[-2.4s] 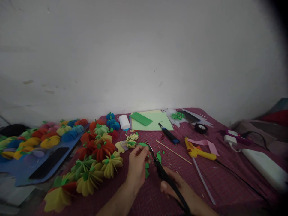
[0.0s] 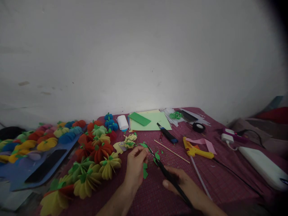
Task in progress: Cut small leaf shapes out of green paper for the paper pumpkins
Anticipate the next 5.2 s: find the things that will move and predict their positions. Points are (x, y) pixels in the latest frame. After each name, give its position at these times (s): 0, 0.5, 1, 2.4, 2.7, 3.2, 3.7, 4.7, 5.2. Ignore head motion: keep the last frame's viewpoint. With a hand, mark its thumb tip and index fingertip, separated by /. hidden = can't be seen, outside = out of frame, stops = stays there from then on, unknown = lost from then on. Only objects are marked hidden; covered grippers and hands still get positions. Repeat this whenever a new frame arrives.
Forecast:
black-handled scissors: (165, 172) (171, 156) (170, 149) (164, 153) (172, 148) (168, 149) (173, 149) (169, 148) (174, 148)
green paper leaf piece: (144, 146) (146, 146) (152, 151) (153, 154) (156, 154) (156, 157) (156, 156) stops
left hand: (149, 149)/(147, 153) (150, 148)/(149, 152) (156, 152)/(156, 156) (154, 152)/(153, 151) (155, 152)/(155, 150) (156, 154)/(155, 155) (155, 153)/(154, 151) (161, 161)/(160, 152) (158, 157)/(156, 155)
right hand: (163, 183)/(156, 173) (166, 166)/(165, 159) (159, 155)/(162, 144) (160, 158)/(160, 146) (163, 154)/(166, 143) (159, 159)/(162, 145) (165, 156)/(165, 149) (164, 154)/(164, 153) (166, 155)/(167, 149)

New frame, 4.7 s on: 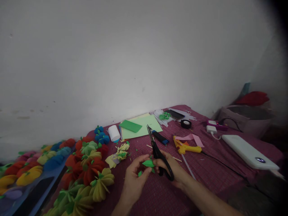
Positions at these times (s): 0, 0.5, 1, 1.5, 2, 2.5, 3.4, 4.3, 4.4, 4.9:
black-handled scissors: (157, 152) (161, 152) (164, 155) (164, 158) (166, 158) (166, 158) (158, 161) (160, 163) (158, 165) (158, 159)
green paper leaf piece: (148, 163) (149, 161) (145, 172) (145, 172) (144, 172) (144, 172) (151, 167) (151, 168) (151, 168) (150, 163)
left hand: (151, 168)/(149, 158) (147, 164)/(145, 162) (140, 165)/(143, 158) (142, 169)/(147, 165) (142, 174)/(147, 167) (141, 174)/(148, 172) (152, 169)/(152, 171) (151, 172)/(150, 175) (151, 173)/(150, 176) (150, 163)/(148, 167)
right hand: (152, 160)/(153, 158) (154, 161)/(155, 154) (156, 159)/(159, 149) (157, 163)/(159, 153) (158, 163)/(160, 153) (159, 163)/(160, 153) (154, 171)/(153, 156) (155, 172)/(154, 157) (155, 174)/(152, 159) (150, 167)/(153, 155)

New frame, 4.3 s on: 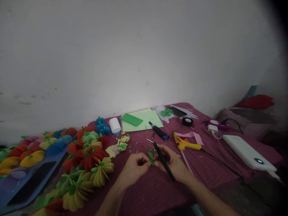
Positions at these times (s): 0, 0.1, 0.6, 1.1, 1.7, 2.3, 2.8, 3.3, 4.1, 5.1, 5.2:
black-handled scissors: (161, 156) (158, 158) (159, 153) (159, 153) (158, 170) (158, 176) (158, 175) (157, 175) (157, 175) (168, 152) (169, 150)
green paper leaf piece: (151, 160) (151, 160) (151, 155) (149, 154) (141, 152) (137, 151) (137, 151) (136, 151) (136, 151) (143, 152) (144, 152)
left hand: (151, 163)/(149, 166) (151, 164)/(149, 167) (150, 156)/(148, 159) (150, 156)/(148, 158) (144, 155)/(141, 158) (142, 154)/(140, 157) (142, 154)/(139, 158) (142, 153)/(140, 158) (142, 154)/(139, 158) (145, 154)/(145, 158) (146, 154)/(146, 157)
right hand: (155, 164)/(155, 150) (155, 166)/(153, 152) (150, 159)/(153, 148) (150, 161)/(154, 148) (158, 181)/(151, 170) (158, 190)/(151, 180) (157, 189)/(153, 182) (156, 189)/(151, 181) (155, 189)/(151, 181) (163, 157)/(165, 147) (162, 156)/(164, 147)

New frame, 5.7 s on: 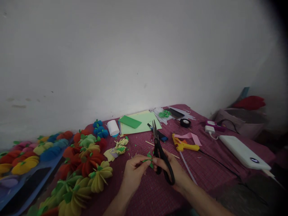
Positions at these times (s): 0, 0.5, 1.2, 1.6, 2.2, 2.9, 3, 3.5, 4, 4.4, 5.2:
black-handled scissors: (159, 151) (159, 151) (159, 151) (157, 156) (163, 155) (173, 135) (172, 133) (154, 137) (137, 140) (139, 141) (139, 141)
green paper leaf piece: (148, 160) (150, 160) (150, 161) (149, 159) (147, 160) (136, 152) (135, 151) (135, 150) (136, 149) (138, 151) (146, 158)
left hand: (149, 162)/(152, 161) (149, 162)/(151, 157) (148, 159)/(151, 159) (149, 158)/(149, 164) (146, 154)/(145, 164) unknown
right hand: (153, 158)/(153, 153) (154, 159)/(153, 153) (153, 159)/(154, 153) (150, 165)/(153, 152) (157, 161)/(158, 147) (175, 139)/(178, 136) (174, 137)/(176, 134) (156, 142)/(157, 138) (139, 146)/(140, 140) (141, 148)/(142, 154) (148, 158)/(147, 162)

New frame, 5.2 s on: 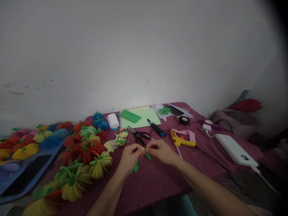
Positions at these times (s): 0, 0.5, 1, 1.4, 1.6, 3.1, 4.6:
green paper leaf piece: (145, 150) (153, 166) (156, 171) stops
green paper leaf: (148, 157) (148, 157) (148, 157) (151, 155) (152, 156) (155, 163) (155, 159)
left hand: (144, 148)/(144, 153) (144, 152)/(147, 154) (147, 154)/(149, 157) (148, 158)/(152, 159) (148, 159)/(152, 160) (157, 164)/(155, 169) (154, 160)/(153, 162)
right hand: (147, 150)/(146, 154) (160, 165)/(157, 169) (159, 164)/(157, 162) (154, 160)/(152, 160) (155, 160)/(151, 159) (157, 163)/(155, 166) (157, 159)/(156, 164)

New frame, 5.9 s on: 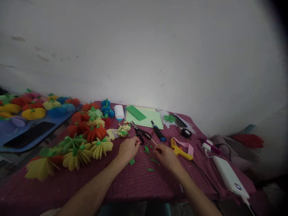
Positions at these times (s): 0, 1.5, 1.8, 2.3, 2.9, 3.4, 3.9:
green paper leaf: (147, 149) (149, 148) (150, 148) (152, 152) (151, 151) (153, 154) (151, 156)
left hand: (139, 143)/(140, 144) (150, 149)/(149, 148) (149, 147)/(148, 144) (151, 152)/(150, 154) (153, 154)/(151, 156) (151, 154)/(150, 157) (151, 156)/(149, 160)
right hand: (156, 151)/(154, 152) (151, 149)/(149, 151) (152, 152)/(150, 150) (151, 155)/(151, 157) (152, 153)/(151, 157) (158, 156)/(157, 157) (155, 157)/(153, 162)

